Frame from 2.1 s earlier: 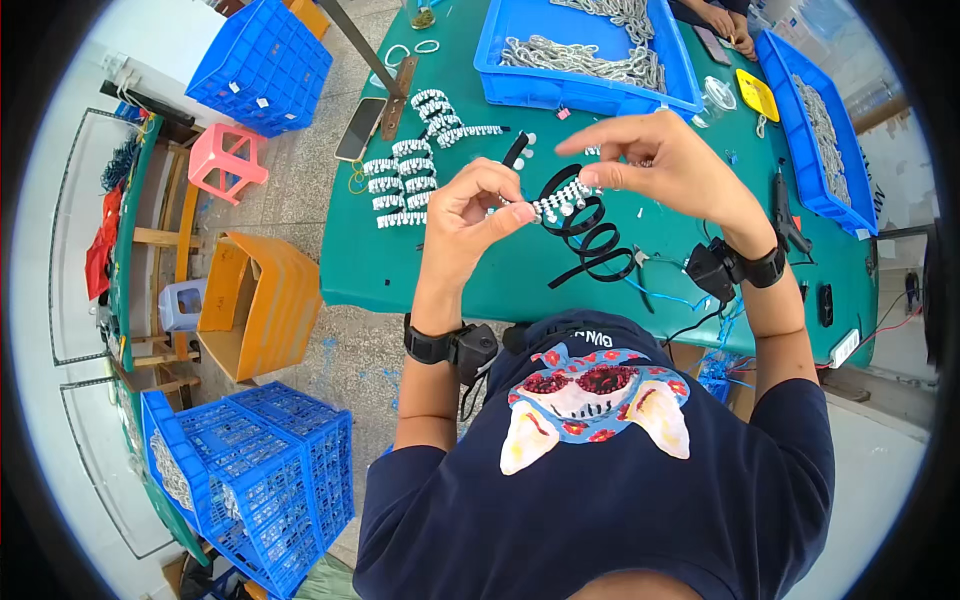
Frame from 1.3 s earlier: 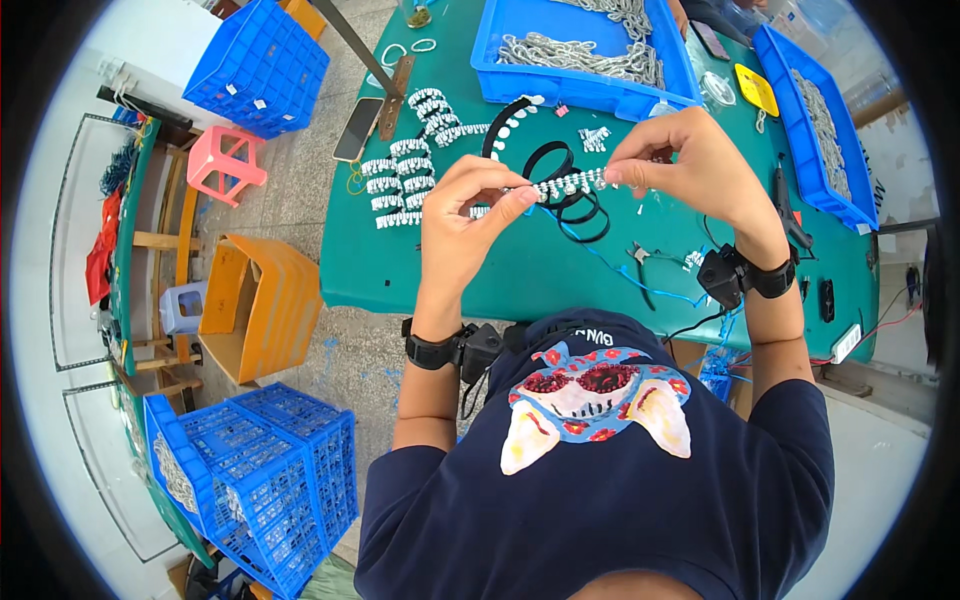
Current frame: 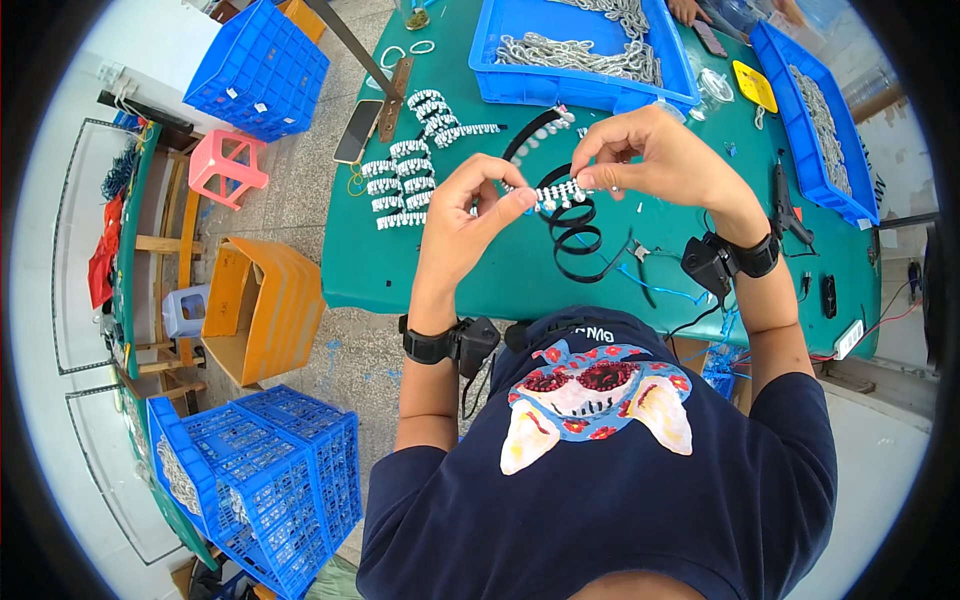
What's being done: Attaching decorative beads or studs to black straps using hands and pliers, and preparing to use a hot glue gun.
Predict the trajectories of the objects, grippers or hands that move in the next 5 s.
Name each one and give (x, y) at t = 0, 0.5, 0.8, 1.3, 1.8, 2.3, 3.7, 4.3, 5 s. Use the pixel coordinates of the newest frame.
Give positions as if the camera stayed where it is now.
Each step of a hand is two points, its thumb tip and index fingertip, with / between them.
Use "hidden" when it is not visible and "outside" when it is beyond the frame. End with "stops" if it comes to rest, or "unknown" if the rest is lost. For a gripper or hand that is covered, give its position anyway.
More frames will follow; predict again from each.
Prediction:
black spiral strap: (561, 202) (543, 171) (544, 173) (547, 175) (541, 168) (527, 161) (528, 162) (503, 186) (456, 208)
white beaded trim strip: (552, 193) (537, 171) (538, 171) (532, 165) (517, 143) (495, 143) (503, 146) (467, 157) (418, 181)
left hand: (528, 202)/(523, 188) (527, 181)/(523, 171) (527, 187)/(523, 178) (525, 197)/(520, 184) (540, 193)/(534, 174) (528, 183)/(526, 168) (530, 185)/(525, 171) (489, 192)/(491, 189) (434, 207)/(443, 210)
right hand: (582, 185)/(579, 179) (575, 165)/(575, 154) (575, 158)/(576, 154) (568, 162)/(571, 159) (554, 181)/(545, 165) (549, 180)/(553, 168) (553, 172)/(559, 162) (645, 111)/(649, 108) (599, 138)/(600, 132)

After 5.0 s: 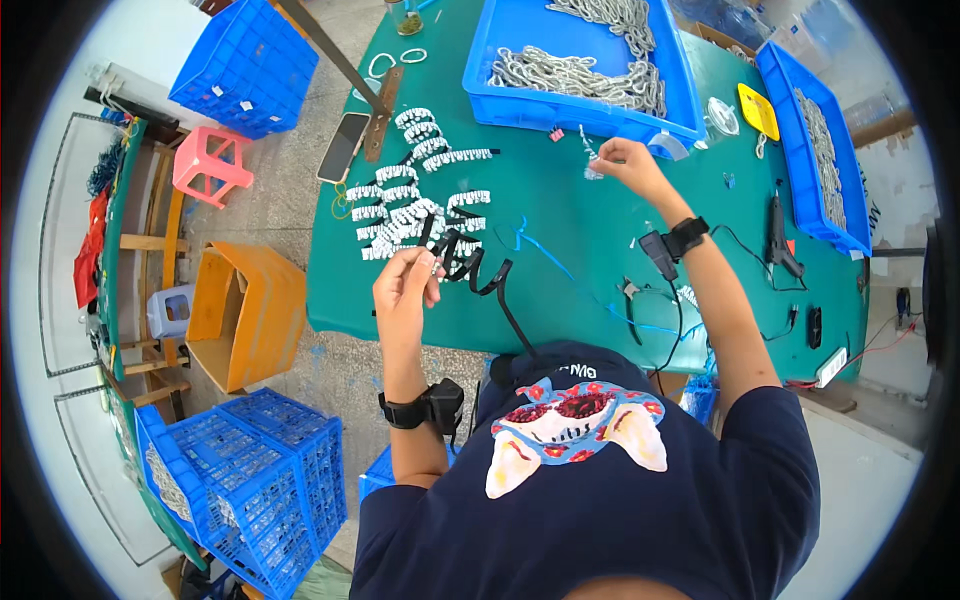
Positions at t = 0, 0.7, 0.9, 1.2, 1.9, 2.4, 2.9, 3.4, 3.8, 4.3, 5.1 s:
black spiral strap: (447, 252) (508, 240) (504, 241) (528, 236) (543, 251) (545, 259) (544, 264) stops
white beaded trim strip: (408, 222) (476, 207) (472, 209) (497, 200) (510, 218) (515, 221) (514, 220) (520, 223) (522, 225) (515, 223) (519, 233)
white beaded trim strip: (591, 156) (627, 232) (634, 196) (629, 197) (573, 247) (576, 248) (581, 254) (575, 252) (579, 252) (572, 251) (565, 262)
left hand: (424, 251)/(434, 252) (491, 242)/(497, 240) (488, 242)/(494, 239) (511, 242)/(518, 233) (520, 257)/(540, 251) (524, 257)/(540, 254) (525, 255)/(540, 252) (524, 257)/(542, 254) (542, 270)/(546, 264) (525, 270)/(530, 262) (514, 277)/(521, 267)
right hand: (597, 166)/(599, 160) (626, 196)/(634, 196) (643, 169)/(640, 169) (624, 178)/(615, 177) (571, 261)/(583, 256) (573, 266)/(581, 257) (571, 288)/(581, 277) (573, 275)/(584, 264) (574, 273)/(586, 262) (597, 253)/(608, 246) (579, 263)/(593, 257)

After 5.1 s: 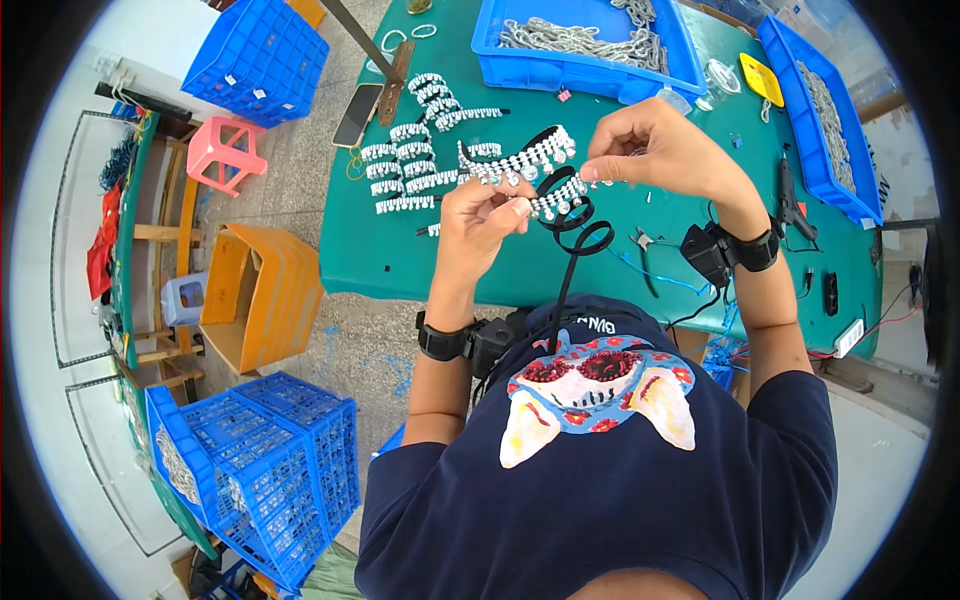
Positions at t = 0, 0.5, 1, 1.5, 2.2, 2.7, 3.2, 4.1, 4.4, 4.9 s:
black spiral strap: (549, 187) (557, 179) (516, 164) (513, 160) (530, 150) (513, 156) (510, 162) (550, 155) (534, 145) (510, 138)
white beaded trim strip: (525, 157) (532, 140) (491, 148) (486, 160) (499, 150) (470, 154) (470, 161) (530, 105) (510, 96) (473, 91)
white beaded trim strip: (573, 189) (569, 176) (568, 165) (566, 167) (572, 167) (561, 162) (550, 168) (559, 168) (549, 160) (537, 159)
left hand: (522, 199)/(529, 191) (528, 189)/(553, 173) (517, 176)/(513, 166) (510, 191)/(508, 177) (540, 186)/(537, 173) (506, 185)/(506, 169) (501, 205)/(499, 181) (531, 174)/(547, 162) (540, 174)/(541, 162) (521, 178)/(523, 162)
right hand: (585, 178)/(599, 178) (572, 175)/(570, 174) (597, 168)/(601, 163) (588, 156)/(595, 154) (572, 176)/(566, 168) (594, 157)/(592, 151) (578, 141)/(580, 145) (579, 167)/(569, 162) (573, 167)/(566, 156) (580, 150)/(582, 146)

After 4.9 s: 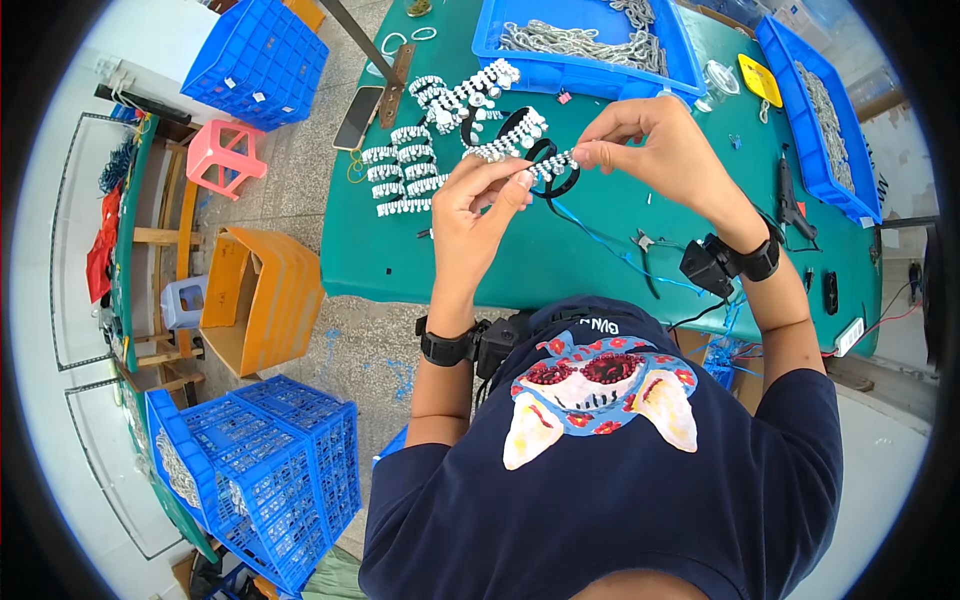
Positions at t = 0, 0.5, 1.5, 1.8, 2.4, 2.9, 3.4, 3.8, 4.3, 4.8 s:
black spiral strap: (513, 139) (514, 146) (509, 139) (507, 139) (504, 141) (476, 142) (530, 158) (491, 157) (459, 182) (492, 163)
white beaded trim strip: (475, 93) (478, 97) (479, 118) (485, 124) (482, 132) (429, 114) (496, 117) (453, 129) (434, 143) (473, 130)
white beaded trim strip: (540, 160) (535, 163) (519, 150) (523, 151) (524, 152) (482, 142) (524, 157) (489, 154) (458, 174) (497, 157)
white beaded trim strip: hidden hidden hidden hidden hidden hidden hidden (708, 250) (696, 237) (666, 193)
left hand: (524, 179)/(526, 164) (529, 192)/(522, 174) (536, 179)/(532, 161) (538, 181)/(532, 162) (530, 185)/(525, 167) (496, 171)/(496, 160) (527, 182)/(543, 175) (501, 178)/(507, 172) (447, 192)/(455, 189) (488, 182)/(496, 181)
right hand: (582, 151)/(584, 147) (571, 155)/(577, 155) (569, 162)/(567, 149) (569, 166)/(568, 157) (561, 160)/(578, 161) (631, 92)/(628, 97) (581, 171)/(570, 152) (686, 200)/(686, 200) (695, 237)/(697, 233) (697, 220)/(689, 208)

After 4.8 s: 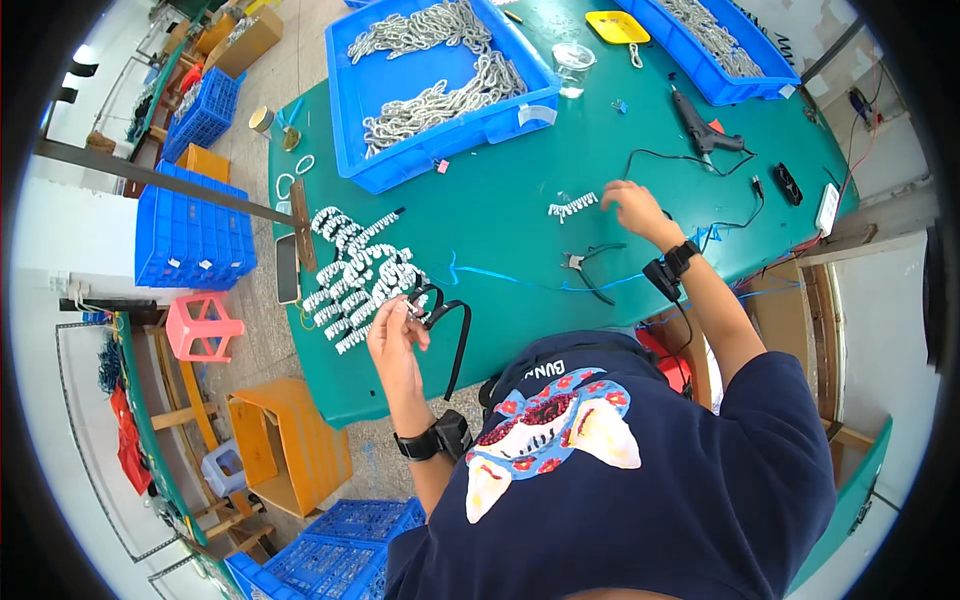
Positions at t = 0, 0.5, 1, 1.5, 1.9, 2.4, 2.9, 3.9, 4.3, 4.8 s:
black spiral strap: (394, 285) (425, 282) (425, 280) (404, 281) (403, 285) (389, 293) (409, 316) (424, 294) (409, 284) (415, 282)
white beaded trim strip: (365, 265) (396, 259) (394, 265) (373, 267) (369, 268) (348, 281) (379, 306) (406, 273) (385, 269) (383, 269)
white beaded trim strip: (396, 277) (424, 278) (428, 275) (409, 278) (406, 281) (390, 289) (411, 315) (422, 301) (406, 287) (417, 283)
white beaded trim strip: (573, 206) (555, 222) (557, 227) (497, 227) (447, 299) (485, 252) (561, 232) (462, 284) (455, 286) (455, 300)
left hand: (398, 305)/(406, 297) (436, 301)/(443, 292) (440, 298)/(450, 287) (428, 301)/(438, 285) (428, 306)/(437, 288) (409, 313)/(416, 295) (428, 333)/(435, 320) (456, 311)/(455, 296) (432, 303)/(430, 297) (433, 300)/(446, 288)
right hand: (617, 210)/(604, 203) (563, 221)/(561, 213) (559, 228)/(563, 219) (510, 218)/(511, 210) (465, 263)/(457, 253) (490, 216)/(479, 214) (563, 208)/(554, 203) (448, 295)/(442, 289) (448, 302)/(444, 292) (472, 285)/(470, 286)

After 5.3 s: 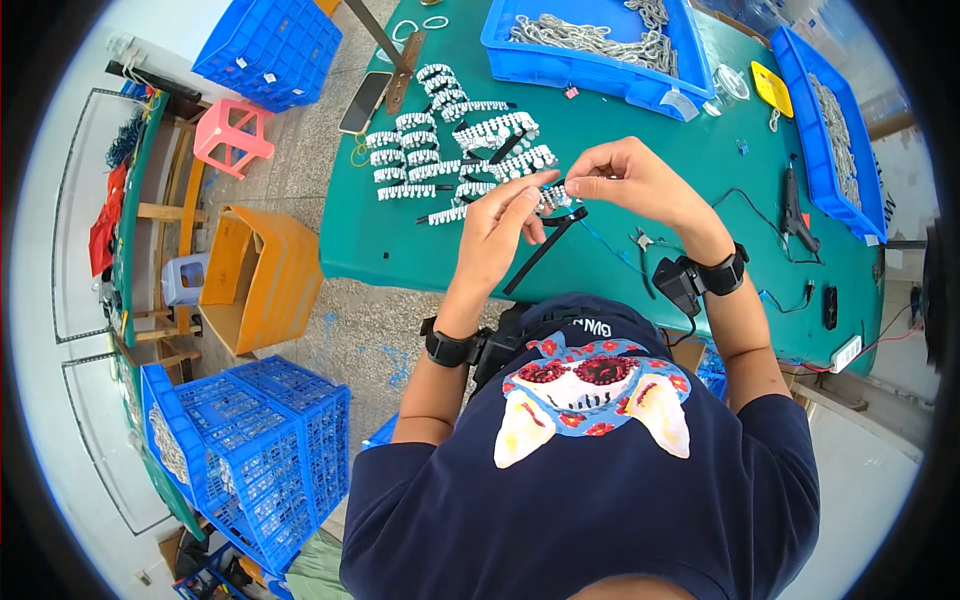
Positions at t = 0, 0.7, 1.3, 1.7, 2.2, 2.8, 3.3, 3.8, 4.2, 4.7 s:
black spiral strap: (518, 162) (520, 163) (521, 163) (521, 163) (513, 166) (522, 169) (522, 166) (520, 165) (521, 162) (553, 171)
white beaded trim strip: (497, 130) (501, 126) (503, 127) (504, 127) (498, 128) (495, 137) (502, 130) (486, 140) (492, 137) (539, 142)
white beaded trim strip: (523, 162) (528, 163) (528, 163) (529, 163) (519, 166) (524, 168) (527, 166) (529, 173) (531, 171) (553, 177)
white beaded trim strip: (557, 195) (563, 196) (562, 196) (565, 195) (564, 197) (564, 201) (566, 201) (564, 210) (563, 210) (574, 206)
right hand: (570, 185)/(566, 188) (569, 189)/(571, 192) (571, 189)/(577, 192) (571, 189)/(577, 192) (584, 191)/(591, 194) (586, 196)/(591, 198) (595, 197)/(600, 197) (590, 197)/(597, 198) (582, 190)/(581, 185) (581, 208)/(580, 206)

